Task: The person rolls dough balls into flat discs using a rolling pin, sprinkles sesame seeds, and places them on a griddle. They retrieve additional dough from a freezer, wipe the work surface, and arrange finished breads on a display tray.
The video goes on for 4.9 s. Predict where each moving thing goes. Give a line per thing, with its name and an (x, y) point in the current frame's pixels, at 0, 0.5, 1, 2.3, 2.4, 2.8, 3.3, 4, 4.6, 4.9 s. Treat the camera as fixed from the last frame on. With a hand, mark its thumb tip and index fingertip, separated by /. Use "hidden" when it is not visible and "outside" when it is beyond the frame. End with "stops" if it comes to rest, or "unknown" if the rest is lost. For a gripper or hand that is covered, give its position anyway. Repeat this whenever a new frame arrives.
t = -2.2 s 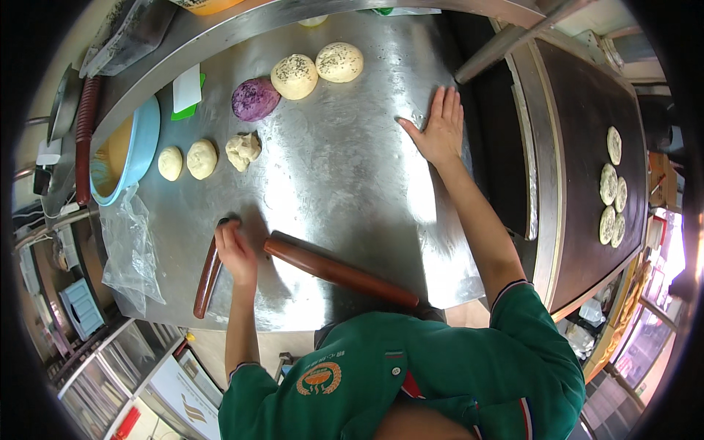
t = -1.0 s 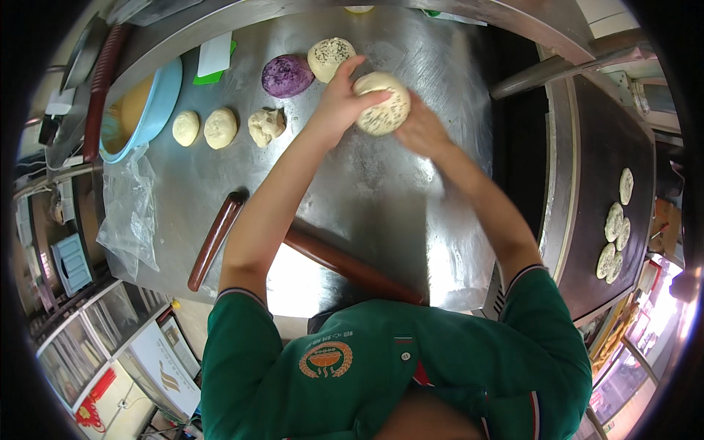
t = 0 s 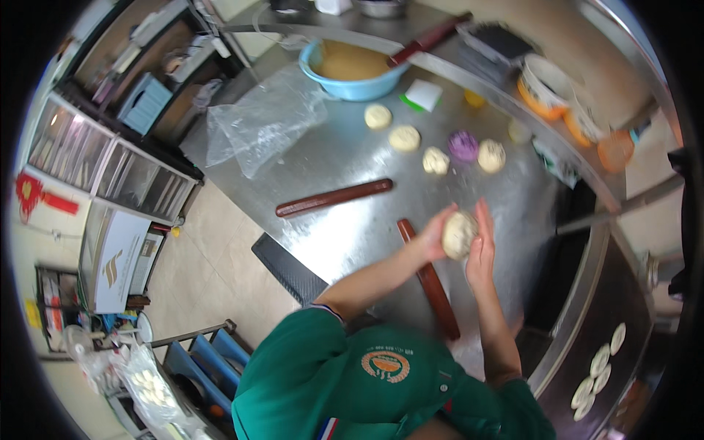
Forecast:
large reddish-brown rolling pin: (430, 280) (480, 262) (479, 278) (512, 275) stops
sesame-topped dough round: (459, 234) (460, 285) (439, 287) (450, 285) (449, 283) (447, 284) (459, 286) (597, 374) (618, 360) (618, 360)
left hand: (453, 201)/(474, 210) (464, 282)/(475, 262) (460, 299)/(467, 277) (420, 306)/(451, 278) (417, 313)/(448, 287) (409, 311)/(433, 290) (462, 275)/(459, 272) (579, 330)/(584, 315) (611, 350)/(623, 339) (607, 344)/(618, 334)
right hand: (474, 236)/(477, 211) (470, 303)/(484, 290) (474, 318)/(490, 305) (435, 316)/(463, 286) (429, 322)/(456, 291) (426, 326)/(455, 297) (443, 299)/(468, 283) (601, 381)/(605, 372) (613, 351)/(620, 345) (613, 347)/(619, 340)

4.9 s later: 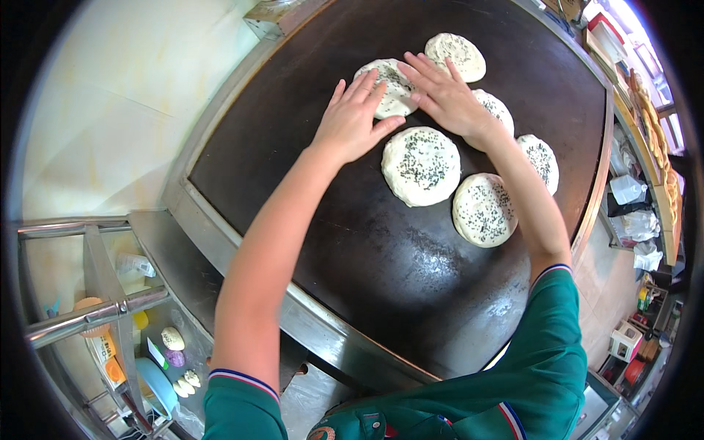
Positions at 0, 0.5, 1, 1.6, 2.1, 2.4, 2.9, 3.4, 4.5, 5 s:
large reddish-brown rolling pin: (251, 364) (251, 364) (240, 364) (260, 347) (263, 347) (259, 354) (263, 380) (269, 402) (248, 375) (248, 375)
sesame-topped dough round: (173, 339) (173, 339) (173, 339) (199, 357) (245, 390) (272, 407) (273, 409) (274, 412) (274, 400) (265, 410)
left hand: (397, 123)/(383, 84) (294, 324)/(251, 282) (185, 371)/(173, 373) (209, 350)/(192, 335) (277, 397)/(256, 388) (287, 392)/(265, 381) (274, 398)/(251, 388) (277, 410)/(251, 402) (272, 402)/(266, 402) (239, 411)/(241, 399)
right hand: (411, 98)/(401, 72) (397, 137)/(396, 93) (277, 376)/(250, 367) (295, 367)/(277, 351) (295, 361)/(278, 347) (295, 369)/(286, 356) (300, 396)/(294, 384) (305, 410)/(295, 400) (297, 415)/(270, 396) (273, 418)/(262, 397)

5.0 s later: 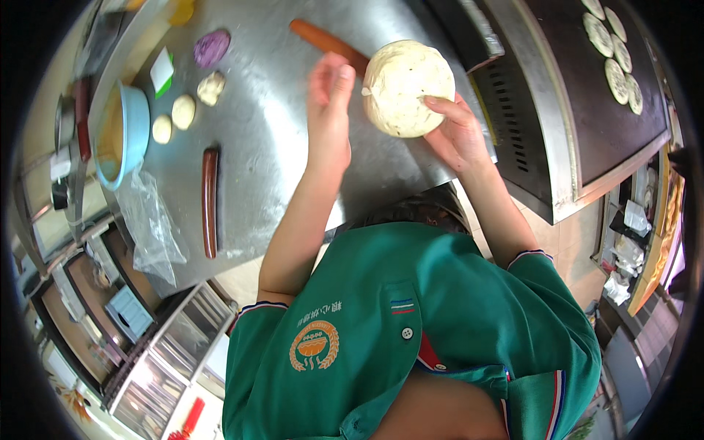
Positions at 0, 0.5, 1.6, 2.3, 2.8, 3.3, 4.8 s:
large reddish-brown rolling pin: (354, 59) (354, 59) (354, 59) (354, 59) (354, 59) (349, 57) (343, 96)
sesame-topped dough round: (408, 89) (610, 77) (640, 75) stops
purple dough round: (211, 47) (211, 47) (211, 47) (211, 47) (211, 47) (227, 43) (332, 152)
left hand: (359, 72)/(364, 65) (566, 32)/(555, 13) (620, 72)/(623, 52) (615, 69)/(618, 52) (398, 10)/outside (219, 41)/(201, 51) (368, 142)/(332, 113)
right hand: (425, 100)/(411, 72) (627, 93)/(621, 73) (623, 71)/(626, 58) (623, 75)/(623, 67) (583, 78)/(579, 60) (393, 107)/(394, 65) (403, 129)/(404, 107)

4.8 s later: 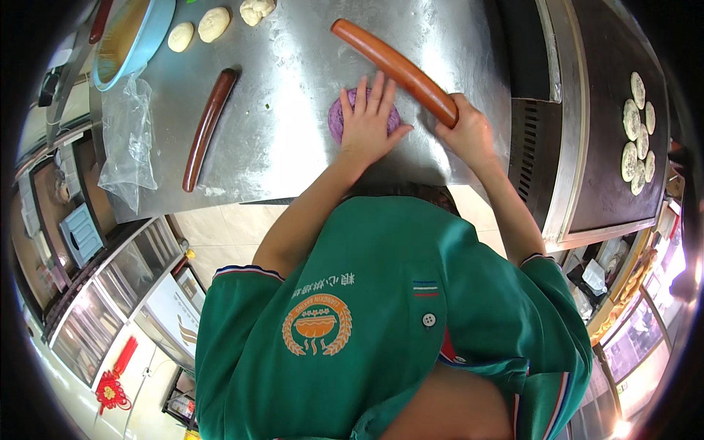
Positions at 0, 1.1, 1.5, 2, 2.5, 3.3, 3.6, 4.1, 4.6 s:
dark brown rolling pin: (207, 128) (207, 128) (207, 128) (207, 128) (207, 128) (207, 128) (203, 134) (196, 141) (196, 141)
large reddish-brown rolling pin: (398, 69) (438, 77) (438, 77) (438, 77) (438, 77) (438, 77) (419, 61) (425, 70) (425, 70)
purple dough round: (363, 118) (366, 115) (381, 108) (545, 92) (680, 167) (659, 148) stops
lumpy dough scrap: (256, 10) (256, 10) (256, 10) (256, 10) (256, 10) (256, 10) (256, 10) outside (227, 178)
left hand: (401, 122)/(378, 81) (343, 113)/(325, 94) (371, 94)/(370, 88) (569, 56)/(556, 53) (476, 29)/(472, 23) (301, 91)/(283, 80) (225, 91)/(202, 82) outside (211, 169)/(206, 152)
right hand: (441, 123)/(448, 104) (386, 141)/(394, 91) (371, 131)/(390, 91) (584, 119)/(577, 93) (671, 154)/(681, 161) (559, 123)/(555, 104) (456, 105)/(466, 81) (399, 139)/(399, 101) (290, 151)/(269, 124)

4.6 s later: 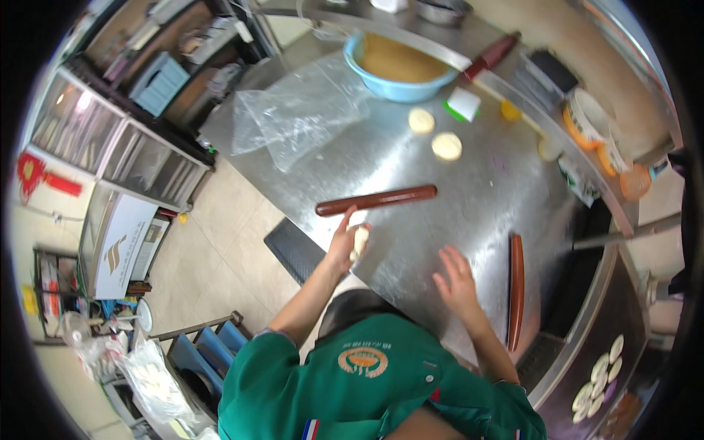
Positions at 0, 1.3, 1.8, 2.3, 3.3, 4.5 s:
lumpy dough scrap: (360, 242) (156, 304) (127, 289) (112, 298) (90, 293) hidden
sliding glass freezer lid: hidden (88, 255) (88, 255) (88, 255) (88, 255) (89, 225)
left hand: (359, 225)/(364, 209) (146, 295)/(153, 296) (124, 288)/(124, 284) (110, 297)/(111, 294) (88, 294)/(90, 291) (113, 253)/(112, 255)
right hand: (434, 278)/(441, 253) (158, 293)/(148, 285) (121, 275)/(116, 275) (103, 269)/(102, 267) (84, 261)/(84, 260) (91, 243)/(90, 241)

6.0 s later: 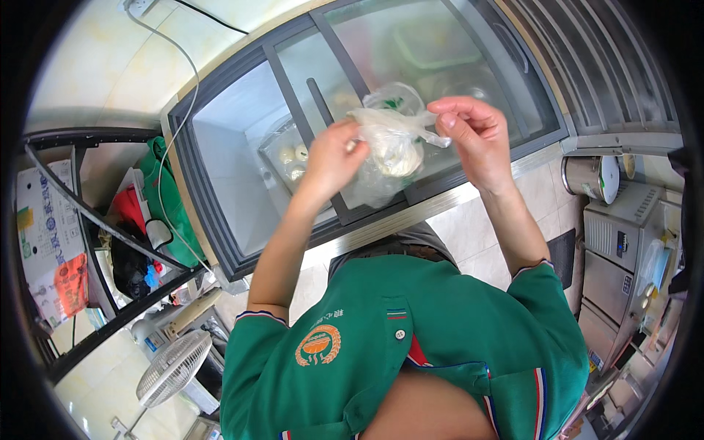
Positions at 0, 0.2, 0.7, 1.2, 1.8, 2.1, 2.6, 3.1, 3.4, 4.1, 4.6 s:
clear plastic bag of dough: (391, 145) (390, 136) (397, 149) (385, 152) (384, 157) (392, 173) (398, 173) (401, 178) (395, 180) (286, 139) (205, 149)
left hand: (370, 146)/(368, 134) (354, 153)/(355, 156) (390, 167)/(383, 164) (283, 136)/(286, 130) (319, 150)/(319, 131) (371, 165)/(372, 155) (405, 166)/(419, 139) (402, 195)/(423, 180) (390, 212)/(404, 199) (198, 152)/(201, 157) (231, 136)/(216, 124)
right hand: (439, 124)/(428, 112) (417, 171)/(401, 159) (423, 147)/(420, 132) (478, 155)/(474, 155) (455, 177)/(441, 168) (421, 185)/(406, 184) (426, 123)/(408, 138) (421, 156)/(404, 172) (406, 175)/(395, 189) (325, 40)/(320, 40) (238, 114)/(229, 99)

